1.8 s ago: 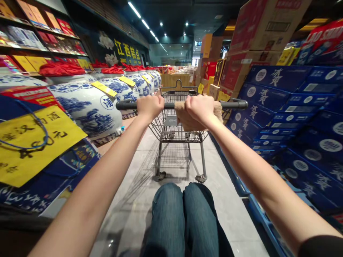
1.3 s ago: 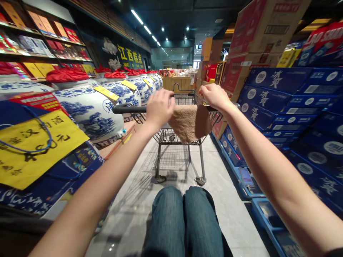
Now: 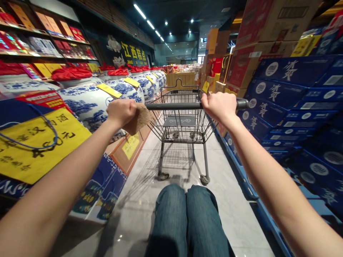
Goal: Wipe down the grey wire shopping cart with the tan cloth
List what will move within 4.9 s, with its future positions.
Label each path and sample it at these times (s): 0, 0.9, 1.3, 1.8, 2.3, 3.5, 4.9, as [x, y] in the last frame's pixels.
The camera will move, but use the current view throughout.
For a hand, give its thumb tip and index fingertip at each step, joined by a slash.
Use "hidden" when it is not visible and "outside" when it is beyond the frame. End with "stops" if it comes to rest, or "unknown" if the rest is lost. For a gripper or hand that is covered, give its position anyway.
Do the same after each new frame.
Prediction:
tan cloth: [138, 118] [147, 116] [139, 115] [133, 117] [170, 120] [158, 120] [183, 120]
left hand: [135, 101]/[135, 108] [146, 99]/[145, 107] [134, 98]/[136, 106] [136, 98]/[132, 110] [170, 107]/[167, 107] [155, 108]/[153, 108] [183, 104]/[180, 107]

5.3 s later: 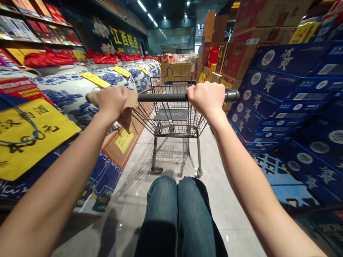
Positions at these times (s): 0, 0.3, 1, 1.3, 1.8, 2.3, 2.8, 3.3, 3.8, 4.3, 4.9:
tan cloth: [128, 107] [162, 111] [161, 115] [160, 122] [156, 126] [157, 126] [130, 125] [116, 126] [143, 127] [136, 123] [112, 122]
grey wire shopping cart: [173, 114] [173, 114] [170, 118] [167, 122] [167, 123] [168, 124] [167, 127] stops
left hand: [127, 88]/[125, 99] [157, 86]/[154, 97] [152, 94]/[150, 104] [147, 100]/[147, 108] [145, 106]/[144, 113] [143, 105]/[144, 113] [120, 100]/[126, 111] [102, 105]/[111, 112] [133, 112]/[135, 114] [128, 96]/[125, 106] [94, 102]/[94, 112]
right hand: [192, 85]/[197, 91] [194, 86]/[198, 93] [199, 93]/[204, 102] [201, 99]/[207, 108] [205, 99]/[212, 109] stops

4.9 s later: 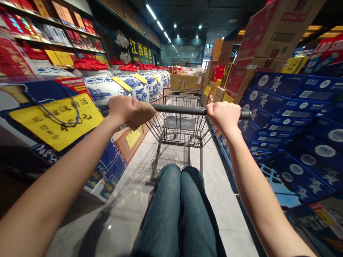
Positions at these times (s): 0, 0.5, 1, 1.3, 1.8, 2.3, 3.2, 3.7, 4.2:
tan cloth: [140, 114] [176, 121] [154, 118] [178, 120] [167, 122] [182, 121] [220, 124] [223, 125] [249, 126]
left hand: [135, 98]/[129, 106] [172, 107]/[169, 110] [150, 100]/[149, 108] [175, 108]/[173, 109] [174, 92]/[179, 86] [151, 101]/[150, 109] stops
right hand: [212, 104]/[214, 111] [212, 104]/[214, 111] [212, 103]/[213, 109] [211, 104]/[213, 111] [182, 112]/[178, 97] [195, 114]/[197, 110] [218, 110]/[217, 115] [235, 114]/[229, 116] [230, 105]/[230, 112]

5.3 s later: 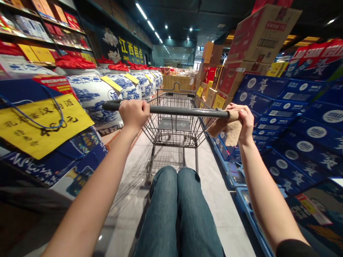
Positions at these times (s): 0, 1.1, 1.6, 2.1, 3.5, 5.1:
tan cloth: [228, 127] [231, 125] [233, 124] hidden [215, 110] [232, 145]
grey wire shopping cart: [175, 124] [175, 123] [176, 122] [176, 122] [174, 122] [179, 130]
left hand: [144, 102]/[144, 109] [144, 101]/[144, 108] [144, 101]/[144, 108] [144, 101]/[145, 108] [145, 102]/[146, 110] [124, 119]/[130, 123]
right hand: [242, 108]/[234, 111] [245, 109]/[233, 101] [246, 110]/[232, 108] unknown

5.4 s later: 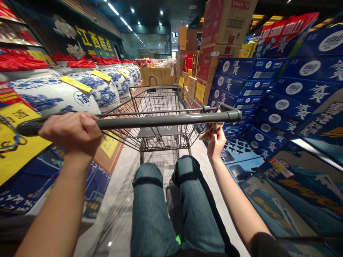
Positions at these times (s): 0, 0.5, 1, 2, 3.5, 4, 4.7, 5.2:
tan cloth: [211, 131] [199, 125] [199, 120] [173, 131] [190, 135] [169, 103] [172, 127] [176, 116]
grey wire shopping cart: [160, 123] [161, 115] [180, 116] [164, 116] [156, 118] [149, 111] [141, 104] [141, 105]
left hand: [85, 116]/[94, 119] [90, 109]/[93, 115] [177, 107]/[175, 101] [147, 118]/[145, 129] [177, 123]/[170, 126] [151, 128]/[156, 129] [149, 135]/[157, 132] [155, 124]/[160, 125]
right hand: [213, 125]/[209, 123] [199, 126]/[194, 127] [196, 131]/[193, 123] [170, 139]/[168, 130] [187, 139]/[184, 141] [173, 106]/[181, 118] [179, 93]/[182, 111] [180, 90]/[184, 103]

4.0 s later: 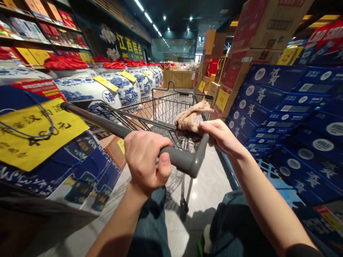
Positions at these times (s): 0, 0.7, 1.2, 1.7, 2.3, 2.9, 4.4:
tan cloth: [192, 117] [192, 147] [197, 131] [188, 123] [204, 132] [201, 125] [254, 162]
grey wire shopping cart: [169, 128] [161, 118] [161, 118] [166, 118] [164, 120] [168, 121] [180, 134]
left hand: [169, 154]/[174, 150] [165, 162]/[175, 155] [174, 147]/[179, 144] [177, 149]/[181, 146] [186, 156]/[188, 149] [225, 148]/[215, 140] [142, 125]/[139, 140]
right hand: [197, 122]/[204, 135] [207, 107]/[207, 129] [207, 101]/[208, 116] [200, 121]/[195, 124] [214, 117]/[214, 123] [221, 118]/[221, 127] [248, 162]/[262, 151]

